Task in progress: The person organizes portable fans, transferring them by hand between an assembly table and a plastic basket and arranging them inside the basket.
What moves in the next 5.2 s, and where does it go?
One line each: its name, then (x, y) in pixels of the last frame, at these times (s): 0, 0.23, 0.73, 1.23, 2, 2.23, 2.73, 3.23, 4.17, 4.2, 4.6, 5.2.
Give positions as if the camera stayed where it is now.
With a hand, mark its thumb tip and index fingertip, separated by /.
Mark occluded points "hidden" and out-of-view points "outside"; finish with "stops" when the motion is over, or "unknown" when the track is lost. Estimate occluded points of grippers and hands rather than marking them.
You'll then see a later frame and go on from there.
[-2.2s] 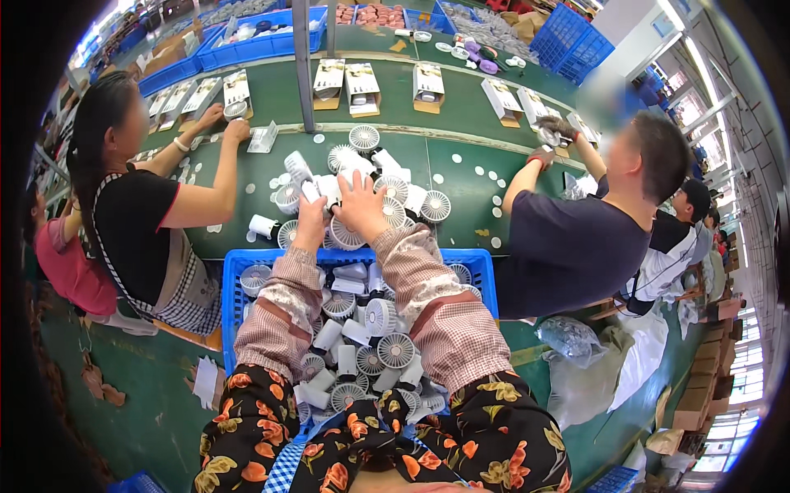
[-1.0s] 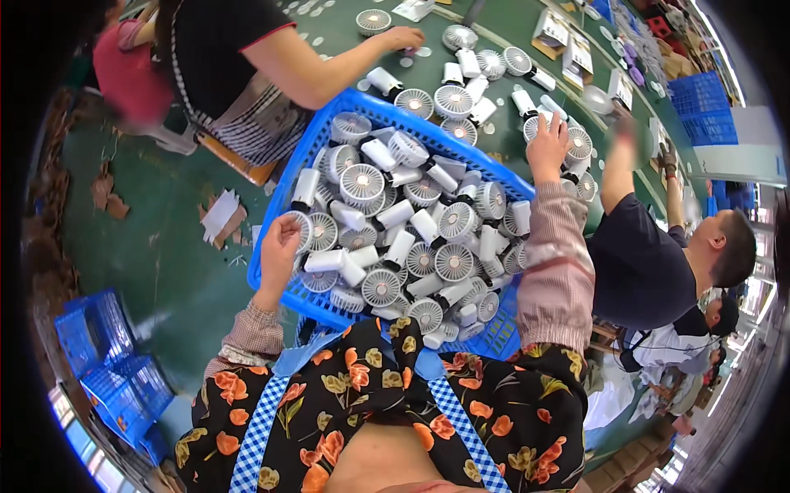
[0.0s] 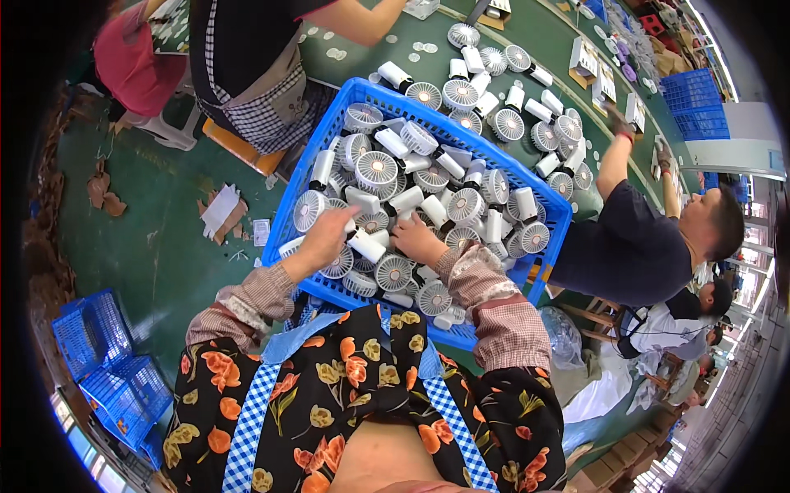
bunch of white portable fans: (349, 224) (351, 217) (361, 209) (350, 226) (348, 235) (346, 236) (461, 116) (479, 98) (486, 95) (486, 95) (486, 95) hidden
left hand: (340, 233)/(356, 210) (324, 190)/(320, 165) (337, 215)/(317, 179) (330, 217)/(321, 206) (316, 215)/(334, 213) (313, 218)/(334, 212) (430, 73)/(451, 90) (471, 72)/(469, 71) (441, 107)/(451, 76) (437, 113)/(446, 82) (423, 224)/(425, 195) (447, 226)/(438, 202)
right hand: (405, 245)/(399, 242) (431, 251)/(422, 237) (380, 224)/(390, 201) (360, 232)/(373, 201) (356, 243)/(350, 215) (359, 248)/(352, 214) (467, 126)/(468, 103) (507, 99)/(508, 101) (483, 260)/(505, 249) (483, 261)/(506, 251) (484, 260)/(507, 247) (462, 235)/(487, 213)

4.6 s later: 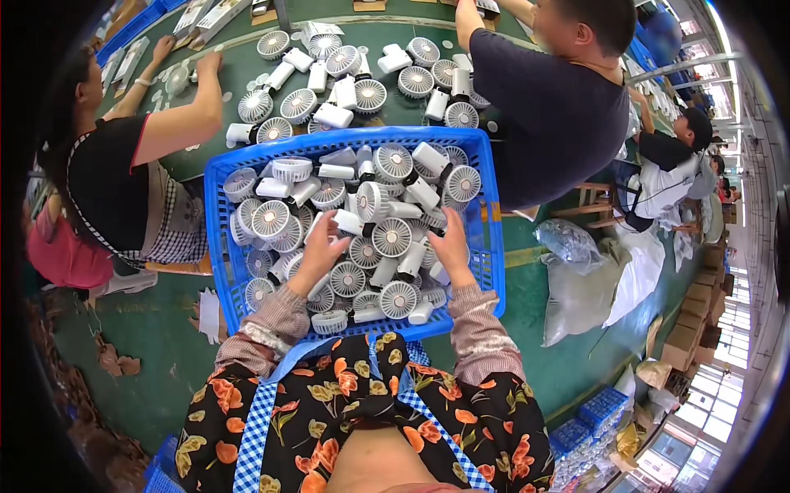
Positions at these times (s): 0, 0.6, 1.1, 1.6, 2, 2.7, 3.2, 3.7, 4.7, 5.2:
bunch of white portable fans: (385, 219) (384, 219) (383, 221) (403, 229) (398, 233) (396, 243) (390, 248) (367, 227) (348, 82) (352, 82)
left hand: (346, 240)/(333, 212) (373, 226)/(355, 207) (363, 188)/(378, 195) (373, 224)/(359, 207) (368, 223)/(348, 211) (385, 243)/(383, 241) (365, 252)/(374, 257) (331, 242)/(351, 245) (292, 92)/(292, 92) (389, 190)/(384, 161)
right hand: (429, 233)/(445, 207) (393, 223)/(407, 187) (401, 222)/(407, 198) (436, 268)/(438, 254) (414, 274)/(418, 261) (413, 277)/(413, 260) (402, 274)/(397, 257) (375, 274)/(372, 228) (396, 92)/(411, 61) (442, 264)/(455, 254)

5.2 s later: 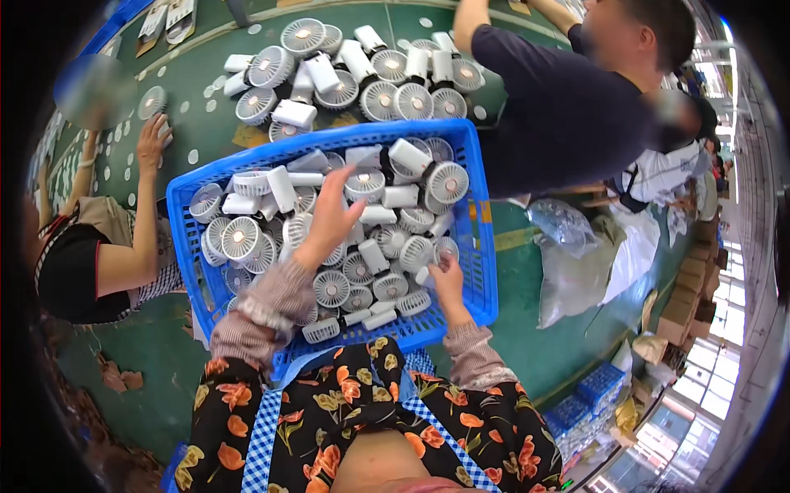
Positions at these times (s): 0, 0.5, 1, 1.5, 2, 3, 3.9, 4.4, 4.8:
bunch of white portable fans: (413, 203) (417, 207) (421, 216) (419, 218) (419, 216) (410, 217) (400, 213) (403, 219) (360, 109)
left hand: (362, 200)/(354, 168) (399, 184)/(399, 157) (390, 182)/(384, 155) (409, 189)/(397, 153) (415, 182)/(401, 146) (405, 183)/(402, 166) (386, 182)/(385, 163) (381, 207)/(373, 164) (320, 90)/(318, 70)
right hand: (429, 265)/(442, 253) (423, 286)/(435, 258) (448, 238)/(446, 238) (432, 231)/(434, 227) (434, 224)/(438, 216) (444, 225)/(442, 218) (420, 212)/(419, 198) (426, 228)/(422, 206) (398, 105)/(393, 86)

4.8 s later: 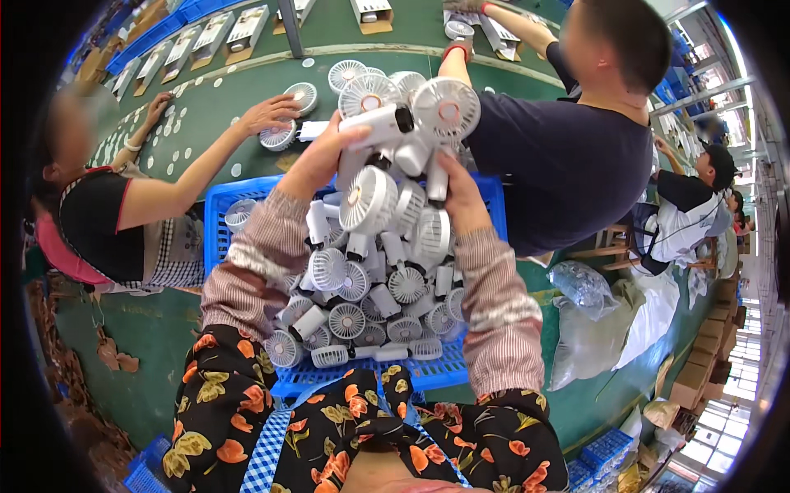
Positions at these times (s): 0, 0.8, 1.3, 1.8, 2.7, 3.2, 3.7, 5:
bunch of white portable fans: (397, 154) (354, 118) (345, 127) stops
left hand: (363, 130)/(363, 111) (297, 104)/(279, 94) (294, 128)/(269, 109) (239, 258)/(226, 240) (314, 318)/(301, 280) (319, 295)/(312, 273) (330, 272)/(343, 272) (327, 265)/(349, 266)
right hand: (433, 154)/(431, 136) (431, 97)/(454, 96) (467, 97)/(486, 99) (388, 255)/(407, 231) (381, 253)/(382, 245) (380, 264)/(380, 249) (381, 262)/(372, 255) (374, 271)/(366, 267)

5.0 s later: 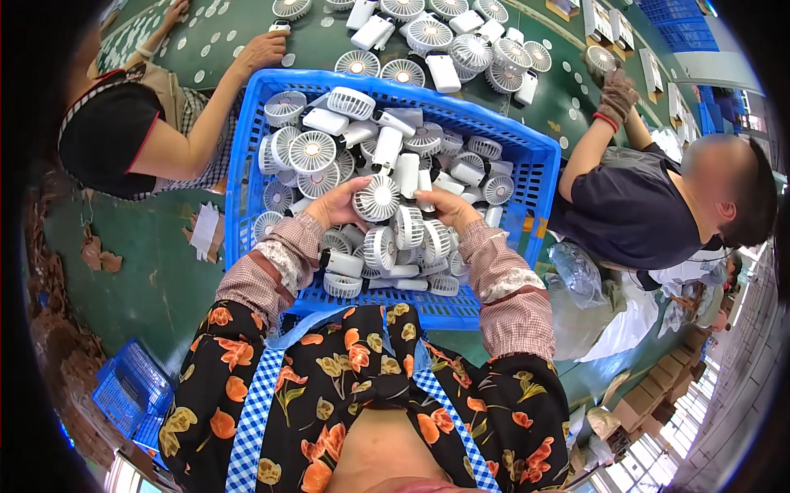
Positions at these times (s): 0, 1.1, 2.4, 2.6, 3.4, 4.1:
bunch of white portable fans: (397, 210) (440, 143) (422, 37) stops
bunch of white portable fans: hidden hidden (341, 137) (341, 137) (334, 149) (329, 155)
left hand: (370, 177)/(389, 183) (389, 116)/(418, 117) (322, 52)/(318, 33) (272, 139)/(268, 123) (289, 171)/(275, 137) (310, 171)/(287, 156)
right hand: (414, 194)/(403, 189) (470, 158)/(443, 135) (511, 51)/(548, 47) (495, 103)/(518, 90) (379, 154)/(385, 133) (363, 148)/(375, 118)

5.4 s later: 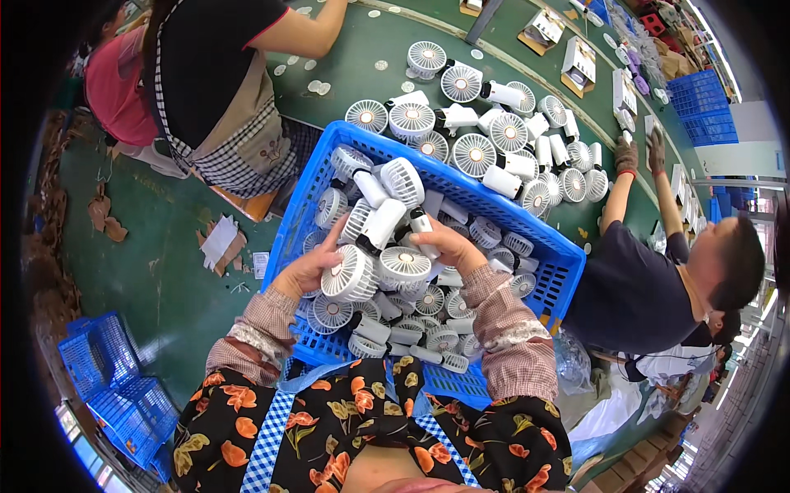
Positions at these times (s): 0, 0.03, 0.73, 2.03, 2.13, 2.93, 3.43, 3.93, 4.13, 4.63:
bunch of white portable fans: (379, 232) (379, 234) (448, 214) (481, 125) stops
bunch of white portable fans: hidden hidden hidden (397, 220) (397, 220) (385, 234) (387, 234) (378, 233) (376, 232) (373, 222)
left hand: (342, 259)/(353, 220) (341, 262)/(352, 221) (404, 261)/(420, 201) (360, 181)/(351, 151) (345, 209)/(337, 183) (333, 231)/(326, 201) (337, 226)/(325, 196) (337, 201)/(326, 187) (345, 180)/(334, 166) (369, 194)/(371, 185)
right hand: (413, 241)/(403, 211) (413, 243)/(403, 211) (482, 229)/(474, 173) (519, 153)/(521, 144) (527, 157)/(533, 145) (422, 262)/(451, 251) (426, 254)/(429, 248) (418, 240)/(419, 232) (421, 236)/(413, 235) (404, 230)/(406, 217)

